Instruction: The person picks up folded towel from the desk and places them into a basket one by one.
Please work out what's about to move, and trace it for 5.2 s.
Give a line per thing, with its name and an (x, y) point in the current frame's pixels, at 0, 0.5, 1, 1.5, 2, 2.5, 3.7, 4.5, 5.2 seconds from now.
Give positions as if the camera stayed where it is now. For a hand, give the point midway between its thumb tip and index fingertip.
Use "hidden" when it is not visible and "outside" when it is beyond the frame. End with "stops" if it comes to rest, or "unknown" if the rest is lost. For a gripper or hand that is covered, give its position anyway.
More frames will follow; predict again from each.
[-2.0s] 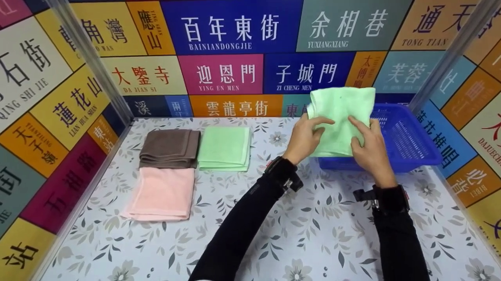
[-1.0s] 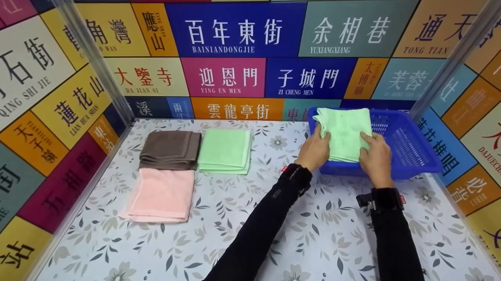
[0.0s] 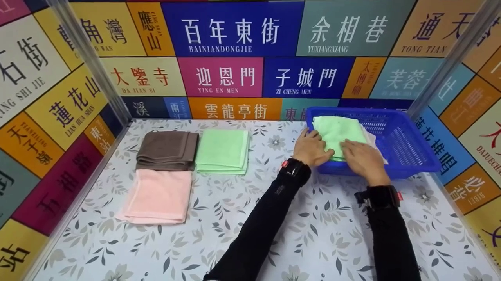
light green folded towel: (340, 136) (338, 134) (338, 133) (270, 137) stops
light green folded towel: (222, 151) (222, 151) (222, 151) (222, 151) (223, 151) (222, 151) (222, 152) (222, 176) (220, 209)
blue plastic basket: (373, 142) (373, 142) (373, 142) (373, 142) (369, 141) hidden (294, 140) stops
left hand: (333, 143) (332, 143) (334, 141) (292, 135) (230, 153) (229, 154) (227, 149) (225, 178) (221, 210)
right hand: (350, 141) (343, 142) (341, 142) (367, 134) (438, 153) unknown

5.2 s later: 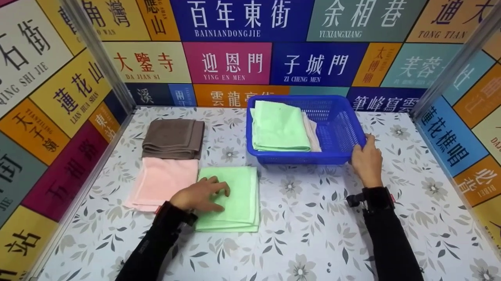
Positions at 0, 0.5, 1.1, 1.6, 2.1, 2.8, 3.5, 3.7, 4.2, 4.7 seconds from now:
light green folded towel: (228, 198) (228, 198) (269, 203) (281, 204) (281, 204) (281, 203) (285, 199) (286, 198) (287, 196) (306, 170)
left hand: (229, 198) (222, 183) (263, 187) (274, 189) (274, 189) (276, 190) (282, 192) (283, 191) (285, 188) (301, 164)

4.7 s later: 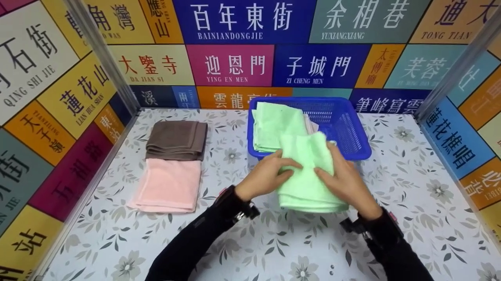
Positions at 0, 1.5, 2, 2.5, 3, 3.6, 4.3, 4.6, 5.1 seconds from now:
light green folded towel: (308, 172) (330, 130) (330, 128) (326, 131) (338, 136) stops
pink folded towel: (168, 186) (168, 186) (168, 186) (168, 186) (168, 186) (168, 186) (192, 189) (242, 195) (262, 199)
left hand: (303, 166) (325, 146) (326, 146) (322, 150) (336, 135) (185, 143) (189, 177) (237, 180) (255, 180)
right hand: (326, 150) (333, 147) (334, 146) (344, 135) (362, 125) (365, 127) stops

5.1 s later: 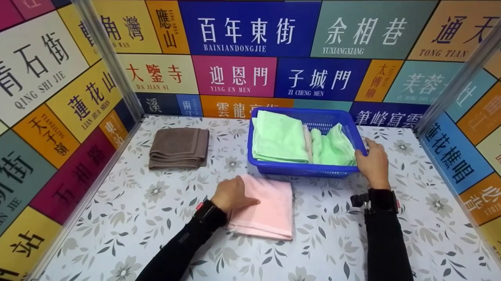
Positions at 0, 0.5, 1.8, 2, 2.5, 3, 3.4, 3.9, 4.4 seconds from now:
pink folded towel: (261, 207) (262, 206) (270, 207) (272, 199) (283, 182) (316, 150) (328, 144) (331, 139) (325, 143)
left hand: (254, 188) (256, 195) (270, 186) (269, 179) (275, 161) (302, 140) (316, 135) (321, 143) (323, 150)
right hand: (367, 139) (354, 148) (280, 187) (287, 176) (298, 160) (332, 137) (347, 137) (347, 133) (337, 147)

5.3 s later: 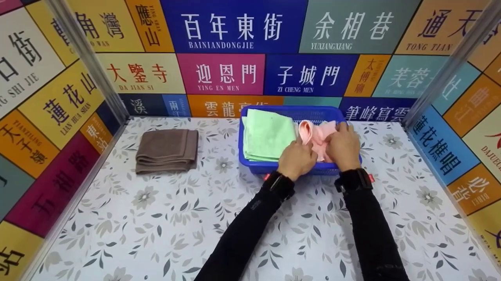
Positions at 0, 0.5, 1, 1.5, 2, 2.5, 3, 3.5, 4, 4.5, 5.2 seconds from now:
brown folded towel: (167, 151) (167, 151) (169, 150) (190, 153) (209, 154) (205, 168) (204, 200) (213, 205) (269, 212) (276, 215) (275, 214)
left hand: (317, 144) (279, 118) (162, 139) (184, 146) (202, 147) (200, 162) (197, 192) (202, 192) (252, 198) (261, 200) (261, 201)
right hand: (335, 138) (352, 135) (355, 132) (355, 133) (355, 133) (355, 132) (355, 133) (354, 133) (355, 133) (345, 141) (298, 192)

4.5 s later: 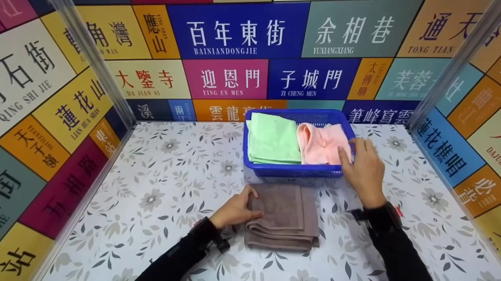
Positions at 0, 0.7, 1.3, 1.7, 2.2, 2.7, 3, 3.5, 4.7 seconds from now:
brown folded towel: (281, 216) (280, 216) (279, 214) (282, 209) (310, 165) (326, 140) (326, 138) (321, 141) hidden
left hand: (265, 202) (265, 203) (266, 201) (267, 197) (296, 160) (319, 140) (318, 142) (314, 148) unknown
right hand: (349, 143) (302, 194) (302, 189) (306, 182) (338, 144) (355, 120) (348, 127) (340, 134) unknown

